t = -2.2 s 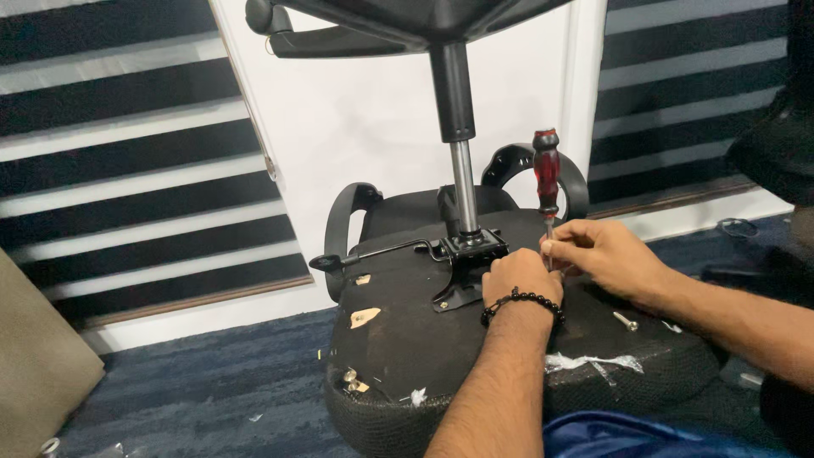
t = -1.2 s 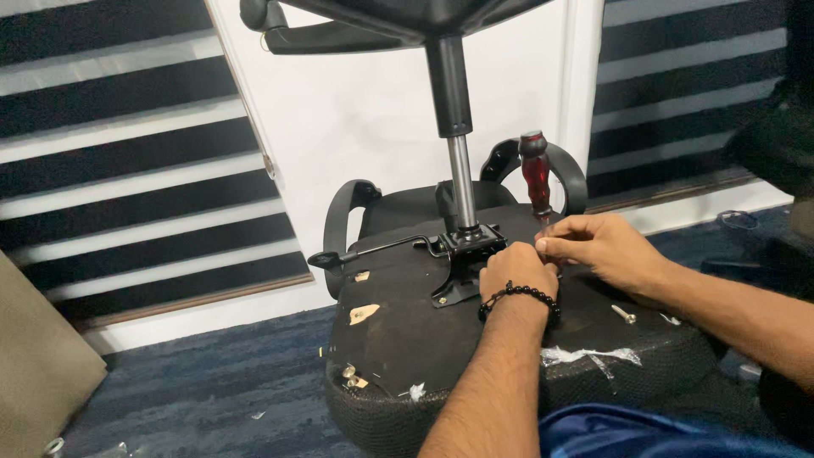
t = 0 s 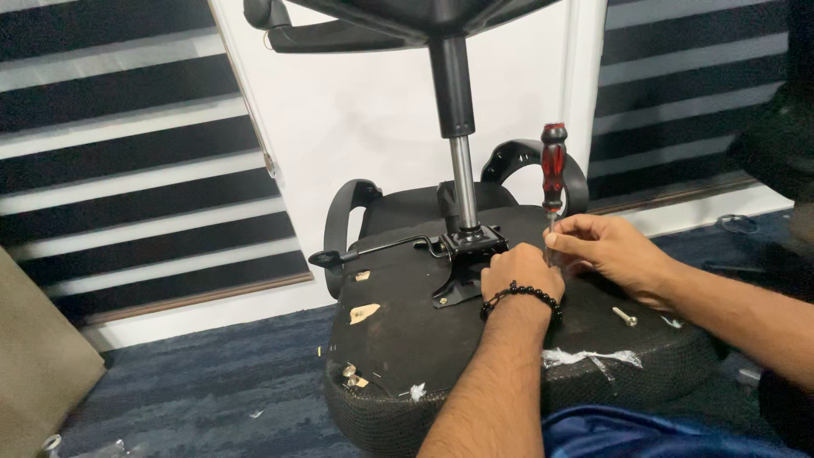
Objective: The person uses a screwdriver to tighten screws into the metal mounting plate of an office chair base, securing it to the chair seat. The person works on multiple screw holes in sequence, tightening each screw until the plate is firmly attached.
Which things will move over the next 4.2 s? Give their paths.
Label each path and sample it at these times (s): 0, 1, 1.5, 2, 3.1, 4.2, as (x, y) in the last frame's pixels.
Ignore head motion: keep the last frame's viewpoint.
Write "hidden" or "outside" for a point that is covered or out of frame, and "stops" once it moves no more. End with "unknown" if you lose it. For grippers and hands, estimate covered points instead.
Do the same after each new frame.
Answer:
red-handled screwdriver: (552, 187) (569, 186) (563, 184) (560, 186) (560, 187) (552, 189)

